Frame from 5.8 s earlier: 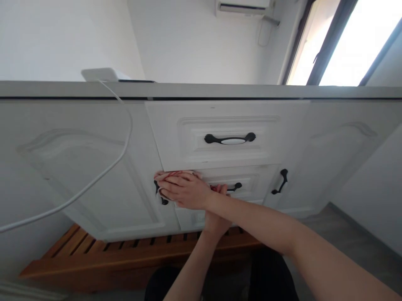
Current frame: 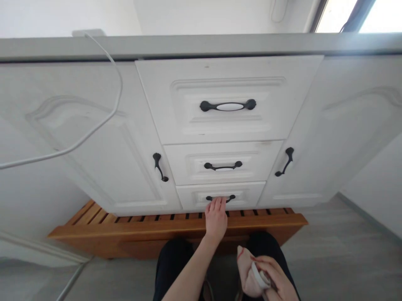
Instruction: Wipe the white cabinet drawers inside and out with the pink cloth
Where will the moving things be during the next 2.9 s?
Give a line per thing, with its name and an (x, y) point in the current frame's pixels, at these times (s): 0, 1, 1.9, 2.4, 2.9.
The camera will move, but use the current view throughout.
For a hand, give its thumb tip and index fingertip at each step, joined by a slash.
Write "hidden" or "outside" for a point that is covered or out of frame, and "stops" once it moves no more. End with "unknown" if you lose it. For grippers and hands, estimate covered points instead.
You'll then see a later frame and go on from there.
pink cloth: (251, 272) (265, 273) (266, 287) (243, 227) (190, 194)
white drawer with black handle: (220, 196) (223, 211) (226, 238) (221, 243) (219, 238)
left hand: (222, 211)/(225, 198) (228, 245)/(231, 229) outside/(242, 278) (236, 300)/(241, 276) (231, 298)/(239, 275)
right hand: (266, 288)/(251, 268) (265, 285)/(261, 257) (270, 292)/(259, 258) (244, 228)/(236, 217) (188, 185)/(187, 189)

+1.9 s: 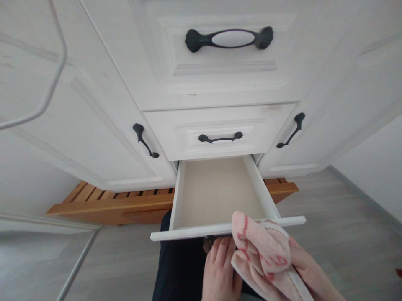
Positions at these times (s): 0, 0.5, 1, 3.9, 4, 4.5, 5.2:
pink cloth: (264, 253) (242, 201) (185, 170) hidden (188, 178) (189, 218) (194, 173)
left hand: (238, 265)/(238, 241) (232, 257)/(237, 239) (227, 256)/(236, 239) (230, 253)/(237, 244) stops
right hand: (268, 259)/(257, 228) (243, 202)/(235, 191) (183, 161)/(182, 165) unknown

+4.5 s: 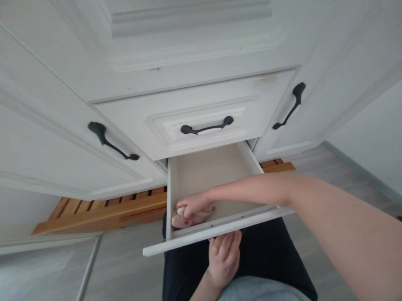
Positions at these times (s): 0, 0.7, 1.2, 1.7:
pink cloth: (187, 217) (187, 167) (204, 212) hidden
right hand: (189, 219)/(181, 216) (181, 178)/(179, 162) (212, 211)/(203, 216) unknown

